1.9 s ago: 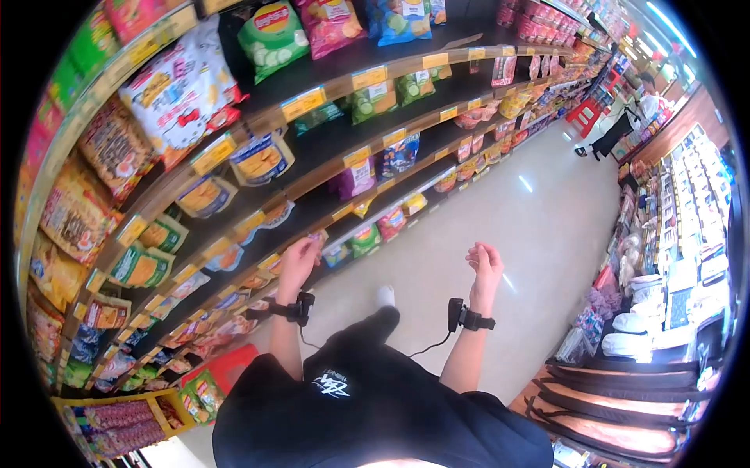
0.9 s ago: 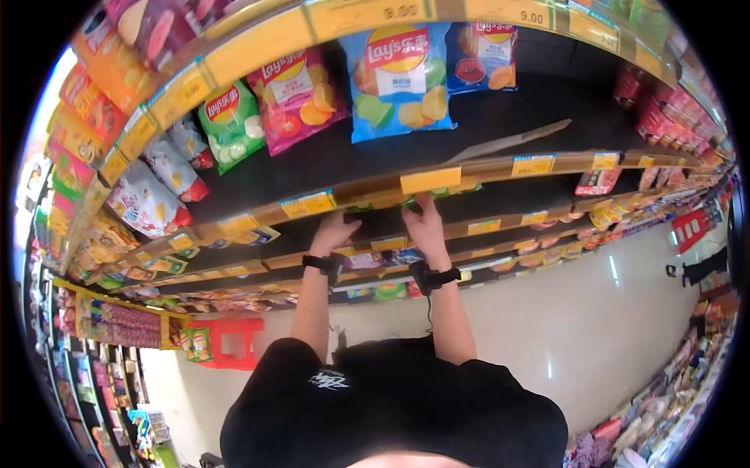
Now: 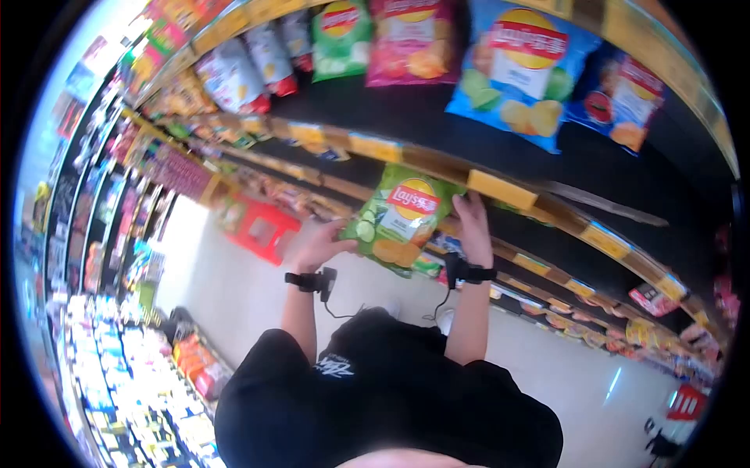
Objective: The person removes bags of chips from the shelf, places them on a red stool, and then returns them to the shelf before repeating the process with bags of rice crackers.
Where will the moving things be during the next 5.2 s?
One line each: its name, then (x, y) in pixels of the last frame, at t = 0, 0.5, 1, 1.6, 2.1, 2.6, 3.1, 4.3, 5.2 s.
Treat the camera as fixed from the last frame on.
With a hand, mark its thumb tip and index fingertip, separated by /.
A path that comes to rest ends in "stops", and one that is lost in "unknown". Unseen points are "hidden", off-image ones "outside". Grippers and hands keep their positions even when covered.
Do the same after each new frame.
green Lay's chip bag: (402, 216) (297, 246) (212, 278) (184, 260) (202, 226) (215, 210) (211, 208) (198, 208) (158, 255)
left hand: (353, 240)/(356, 228) (283, 273)/(287, 264) (219, 305)/(223, 299) (184, 283)/(188, 284) (190, 238)/(193, 241) (212, 221)/(214, 222) (214, 221)/(216, 223) (202, 220)/(207, 220) (173, 251)/(179, 245)
right hand: (457, 195)/(457, 184) (322, 215)/(324, 210) (211, 245)/(213, 242) (189, 236)/(192, 233) (220, 209)/(225, 208) (226, 196)/(227, 196) (215, 197)/(221, 196) (204, 203)/(207, 203) (167, 262)/(168, 262)

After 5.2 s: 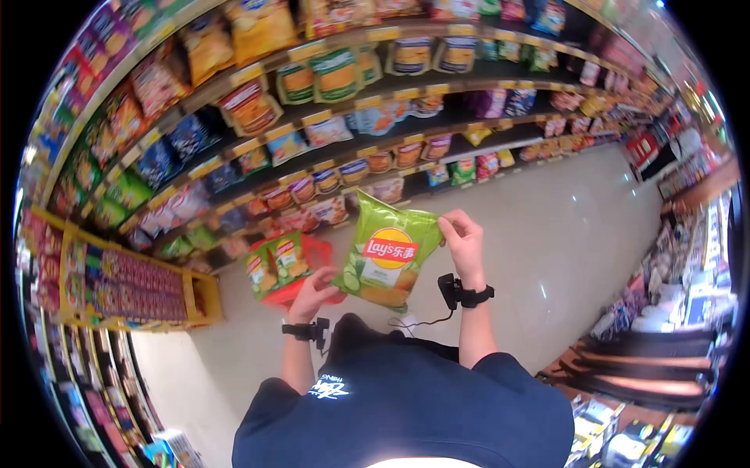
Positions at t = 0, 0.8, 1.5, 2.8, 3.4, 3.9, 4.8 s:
green Lay's chip bag: (388, 254) (481, 182) (532, 136) (531, 62) (524, 60) (517, 58) (517, 58)
left hand: (337, 287)/(338, 269) (436, 202)/(438, 197) (498, 150)/(496, 148) (523, 71)/(511, 66) (512, 67)/(505, 61) (511, 115)/(504, 114) (457, 271)/(452, 269)
right hand: (440, 221)/(439, 223) (527, 167)/(527, 167) (564, 128)/(564, 128) (544, 59)/(542, 51) (539, 58)/(536, 54) (526, 73)/(524, 73) (400, 115)/(397, 119)

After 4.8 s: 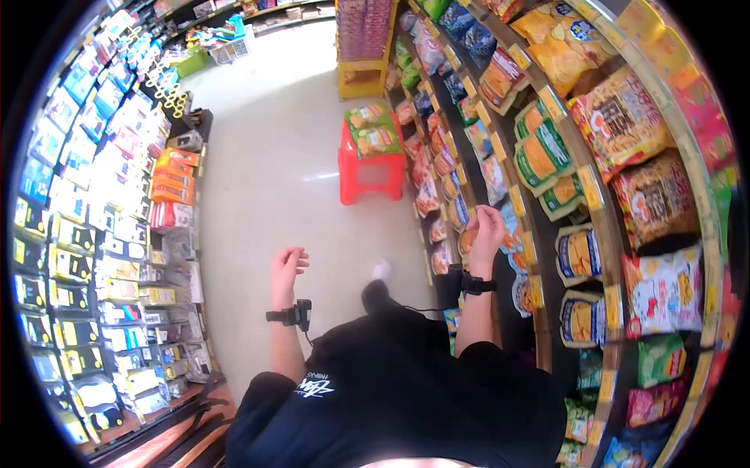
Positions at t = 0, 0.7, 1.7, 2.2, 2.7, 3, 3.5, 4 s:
green Lay's chip bag: (377, 142) (377, 142) (377, 144) (384, 148) (438, 176) (466, 269) (444, 389) (482, 457)
left hand: (297, 250)/(303, 248) (336, 144)/(340, 146) (354, 132)/(351, 140) (361, 136)/(360, 143) (405, 154)/(404, 159) (428, 228)/(425, 227) (441, 331)/(439, 329) (472, 418)/(484, 417)
right hand: (482, 206)/(478, 204) (448, 136)/(445, 138) (406, 144)/(404, 151) (413, 153)/(413, 156) (476, 200)/(477, 200) (501, 312)/(506, 311) (445, 440)/(448, 438) outside

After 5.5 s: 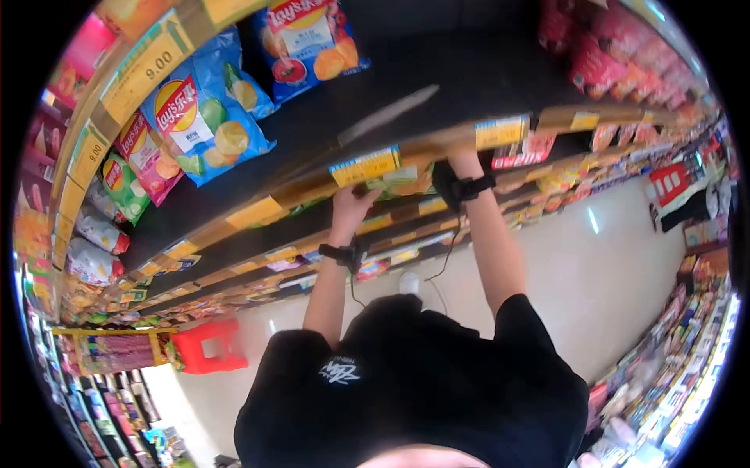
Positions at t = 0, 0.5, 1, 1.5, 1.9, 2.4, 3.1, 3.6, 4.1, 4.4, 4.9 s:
green Lay's chip bag: (401, 180) (393, 176) (392, 162) stops
left hand: (380, 188)/(372, 182) (340, 190)/(340, 186) (312, 205)/(312, 203) (342, 299)/(343, 292) (326, 396)/(327, 389) outside outside (223, 462)/(229, 453) (185, 437)/(188, 430) (169, 420)/(174, 415) (155, 394)/(158, 391)
right hand: (441, 117)/(442, 110) (435, 107)/(436, 102) (433, 114)/(435, 109) (447, 197)/(445, 195) (358, 291)/(355, 289) (253, 423)/(251, 421) (202, 437)/(202, 435) (165, 407)/(165, 407) (143, 386)/(144, 385) (141, 369)/(141, 368) (136, 346)/(136, 346)

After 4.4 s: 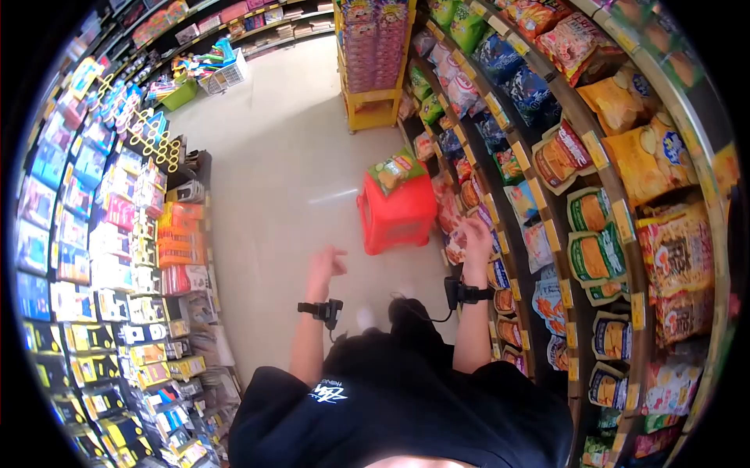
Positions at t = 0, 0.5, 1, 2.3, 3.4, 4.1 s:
green Lay's chip bag: (396, 171) (396, 171) (396, 171) (402, 155) (434, 413) outside
left hand: (330, 242)/(343, 251) (359, 170)/(365, 174) (354, 158)/(356, 163) (373, 155)/(380, 155) (423, 375)/(440, 374) (478, 446)/(485, 447)
right hand: (465, 219)/(464, 218) (457, 147)/(456, 148) (429, 145)/(428, 149) (425, 154)/(428, 158) (451, 450)/(457, 450) outside

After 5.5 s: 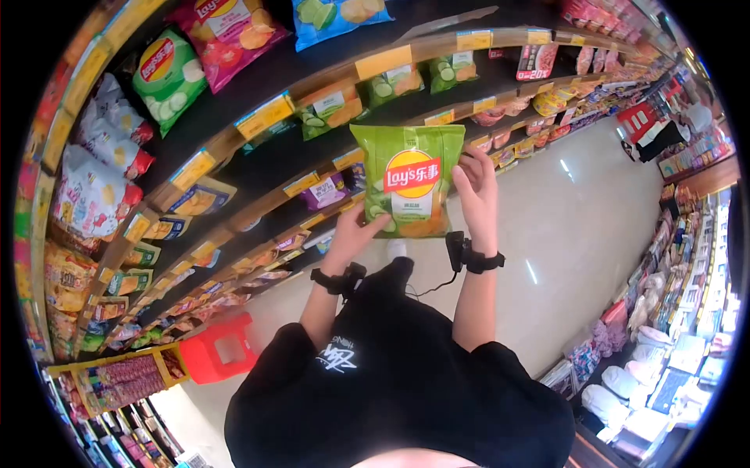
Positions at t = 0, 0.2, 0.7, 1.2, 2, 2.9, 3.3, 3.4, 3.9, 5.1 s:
green Lay's chip bag: (409, 180) (415, 118) (418, 74) (411, 86) stops
left hand: (386, 213)/(383, 198) (397, 167)/(393, 158) (397, 94)/(387, 92) (384, 119)/(368, 113) (336, 292)/(334, 284) (311, 422)/(311, 414) (273, 408)/(273, 400) (256, 393)/(256, 386) (224, 303)/(225, 296) (202, 228)/(188, 212)
right hand: (455, 168)/(467, 145) (450, 122)/(459, 101) (438, 66)/(437, 56) (444, 83)/(441, 74) (438, 125)/(431, 127) (330, 249)/(328, 249) (265, 217)/(262, 217) (256, 203)/(253, 203) (233, 179)/(231, 174) (191, 196)/(193, 176)

